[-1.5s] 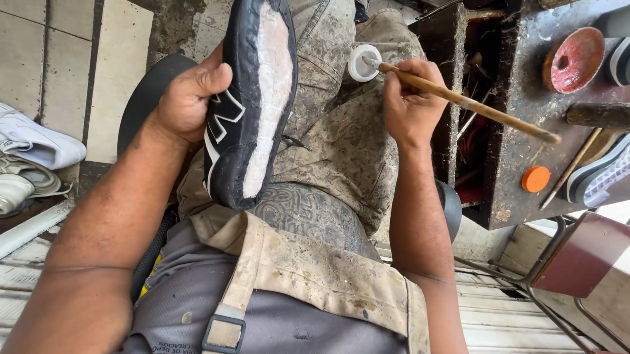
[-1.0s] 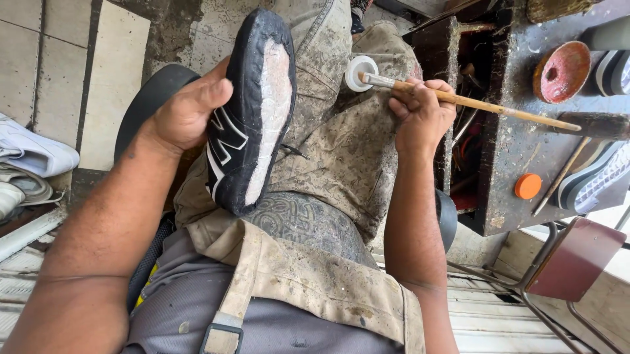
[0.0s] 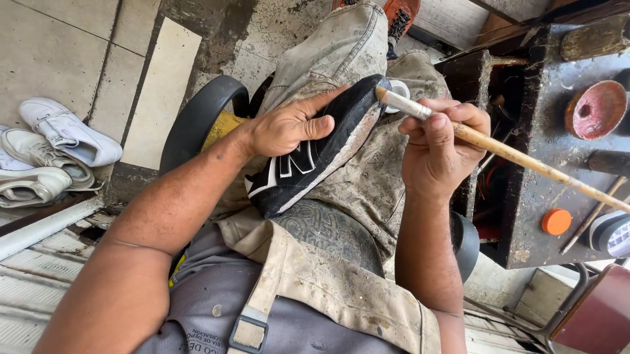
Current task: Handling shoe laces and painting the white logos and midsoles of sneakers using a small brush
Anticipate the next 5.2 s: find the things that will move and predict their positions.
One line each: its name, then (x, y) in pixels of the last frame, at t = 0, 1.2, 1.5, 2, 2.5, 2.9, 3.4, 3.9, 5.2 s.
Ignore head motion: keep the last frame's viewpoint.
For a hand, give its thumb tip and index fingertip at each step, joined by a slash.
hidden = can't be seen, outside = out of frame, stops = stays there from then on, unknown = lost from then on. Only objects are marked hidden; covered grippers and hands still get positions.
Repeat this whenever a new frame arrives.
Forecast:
black sneaker with white N logo: (319, 148) (327, 154) (324, 153) (323, 153) (324, 153) (321, 149) (318, 146) (321, 148) (296, 130)
long wooden-handled paintbrush: (504, 150) (499, 156) (481, 175) (483, 193) (493, 178) (467, 187) (456, 203) (471, 169) (519, 113)
left hand: (335, 120)/(354, 91) (334, 131)/(356, 97) (336, 126)/(358, 96) (334, 126)/(357, 97) (337, 127)/(360, 99) (336, 119)/(357, 96) (333, 115)/(353, 94) (326, 115)/(352, 97) (273, 130)/(293, 96)
right hand: (441, 121)/(454, 117) (435, 133)/(452, 133) (403, 156)/(415, 160) (407, 155)/(417, 162) (417, 150)/(425, 155) (384, 169)/(391, 171) (368, 170)/(372, 181) (397, 143)/(404, 152) (424, 102)/(434, 98)

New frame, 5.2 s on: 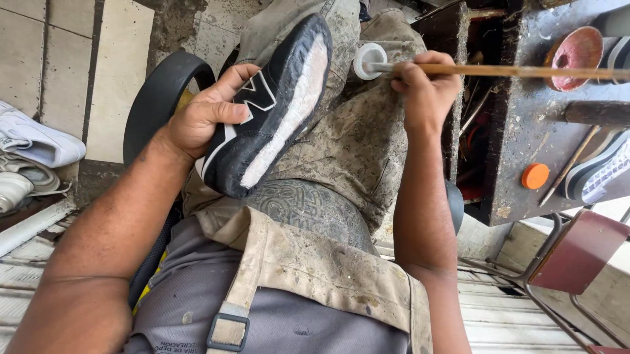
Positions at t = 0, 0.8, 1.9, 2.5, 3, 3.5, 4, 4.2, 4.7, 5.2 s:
black sneaker with white N logo: (270, 108) (276, 124) (270, 124) (269, 124) (271, 121) (270, 125) (271, 124) (270, 129) (270, 121) (267, 123)
long wooden-handled paintbrush: (502, 71) (417, 118) (401, 121) (395, 118) (395, 165) (405, 116) (415, 101) (420, 85) (422, 41) (470, 135)
left hand: (244, 111)/(262, 71) (258, 121)/(268, 84) (254, 124)/(265, 89) (254, 125)/(266, 89) (254, 123)/(265, 88) (254, 125)/(265, 89) (254, 125)/(265, 90) (254, 126)/(266, 90) (254, 126)/(266, 91) (245, 131)/(263, 93)
right hand: (404, 67)/(414, 61) (340, 119)/(351, 109) (323, 115)/(333, 112) (320, 115)/(324, 120) (307, 153)/(310, 160) (317, 102)/(326, 109) (326, 85)/(333, 90) (344, 62)/(345, 75) (343, 49)/(351, 60) (386, 108)/(395, 113)

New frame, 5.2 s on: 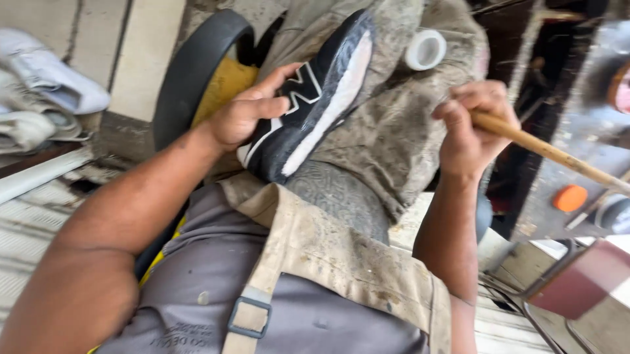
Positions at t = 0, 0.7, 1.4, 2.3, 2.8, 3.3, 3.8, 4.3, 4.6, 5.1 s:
black sneaker with white N logo: (309, 98) (319, 82) (322, 93) (329, 94) (329, 93) (331, 91) (327, 94) (324, 94) (322, 96) (330, 97)
long wooden-handled paintbrush: (532, 143) (552, 86) (461, 161) (455, 224) (454, 203) (451, 168) (461, 172) (457, 165) (455, 172) (452, 212)
left hand: (288, 104)/(308, 66) (299, 96)/(308, 61) (305, 97)/(308, 57) (316, 105)/(312, 59) (316, 106)/(313, 60) (319, 106)/(314, 61) (316, 107)/(312, 61) (309, 104)/(310, 60) (308, 104)/(311, 60) (319, 111)/(313, 63)
right hand: (440, 101)/(450, 108) (466, 62)/(474, 65) (387, 146)/(400, 144) (367, 174)/(378, 184) (371, 167)/(383, 174) (375, 150)/(397, 156) (389, 146)/(407, 154) (386, 143)/(401, 146) (385, 152)/(395, 155) (366, 174)/(376, 181)

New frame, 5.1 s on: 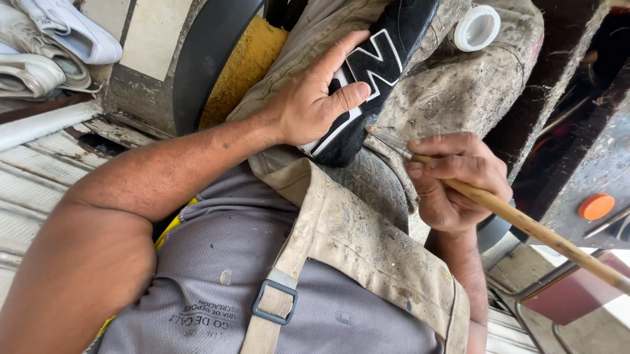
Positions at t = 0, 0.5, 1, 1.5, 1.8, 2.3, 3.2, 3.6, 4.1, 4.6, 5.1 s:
black sneaker with white N logo: (376, 71) (376, 72) (376, 71) (377, 70) (378, 72) (373, 70) (359, 67) (366, 66) (357, 12) (370, 0) (429, 17)
long wooden-handled paintbrush: (507, 211) (508, 221) (485, 189) (496, 181) (499, 179) (508, 174) (511, 139) (589, 163) (619, 61) (611, 146) outside
left hand: (364, 85)/(361, 31) (365, 86)/(362, 32) (366, 87)/(361, 33) (366, 87)/(362, 33) (366, 86)/(363, 33) (362, 83)/(359, 31) (337, 77)/(344, 36) (332, 109)/(338, 50) (308, 123)/outside (361, 79)/outside (382, 115)/(430, 43)
right hand: (411, 160)/(421, 169) (410, 161)/(417, 174) (392, 175)/(415, 174) (415, 147)/(443, 157) (416, 144)/(440, 155) (434, 132)/(454, 146) (421, 133)/(437, 132) (508, 120)/(522, 128) (491, 34)/(501, 32) (588, 88)/(576, 102) (550, 119)/(589, 106)

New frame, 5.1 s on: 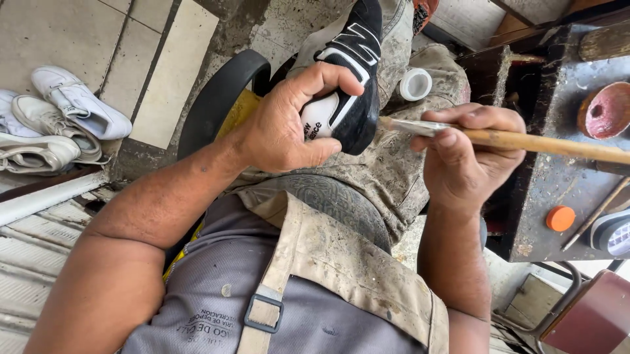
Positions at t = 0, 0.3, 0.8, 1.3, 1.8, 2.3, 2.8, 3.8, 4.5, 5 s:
black sneaker with white N logo: (350, 77) (350, 77) (343, 83) (339, 76) (346, 78) (343, 86) (343, 84) (353, 56) (374, 69) (372, 73)
long wooden-handled paintbrush: (517, 141) (519, 138) (511, 173) (465, 240) (518, 120) (510, 130) (503, 166) (529, 143) (523, 165) (519, 145)
left hand: (334, 142)/(354, 92) (335, 141)/(357, 94) (342, 132)/(361, 78) (343, 119)/(355, 59) (333, 135)/(358, 88) (341, 132)/(360, 82) (345, 121)/(362, 65) (338, 131)/(346, 83) (326, 160)/(331, 134) (324, 163)/(334, 145)
right hand: (446, 132)/(470, 122) (442, 121)/(464, 116) (430, 141)/(461, 146) (390, 176)/(405, 184) (441, 107)/(479, 100) (442, 122)/(478, 115) (431, 142)/(470, 146) (451, 133)/(486, 126) (446, 138)/(476, 140) (442, 139)/(481, 129)

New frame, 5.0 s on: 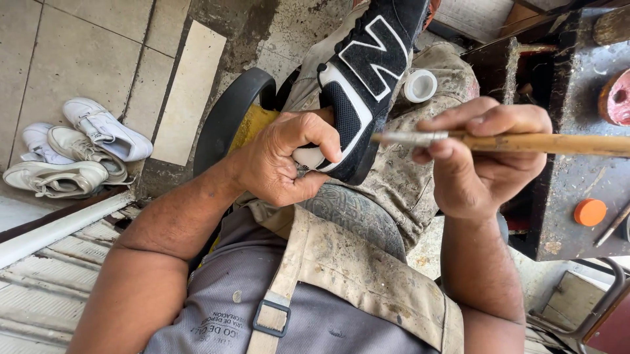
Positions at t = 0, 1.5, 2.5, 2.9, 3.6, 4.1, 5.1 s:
black sneaker with white N logo: (366, 81) (369, 81) (355, 78) (327, 79) (338, 74) (341, 59) (292, 46)
long wooden-handled paintbrush: (517, 143) (529, 150) (500, 115) (484, 161) (518, 104) (513, 107) (525, 95)
left hand: (327, 171)/(333, 154) (318, 169)/(305, 134) (318, 161)/(321, 133) (315, 133)/(328, 96) (307, 122)/(302, 73) (306, 118)/(296, 71) (285, 56)/(272, 13)
right hand: (439, 142)/(478, 129) (455, 131)/(483, 131) (433, 114)/(466, 107) (400, 144)/(435, 145) (425, 92)/(453, 90) (416, 106)/(444, 101) (433, 85)/(438, 81)

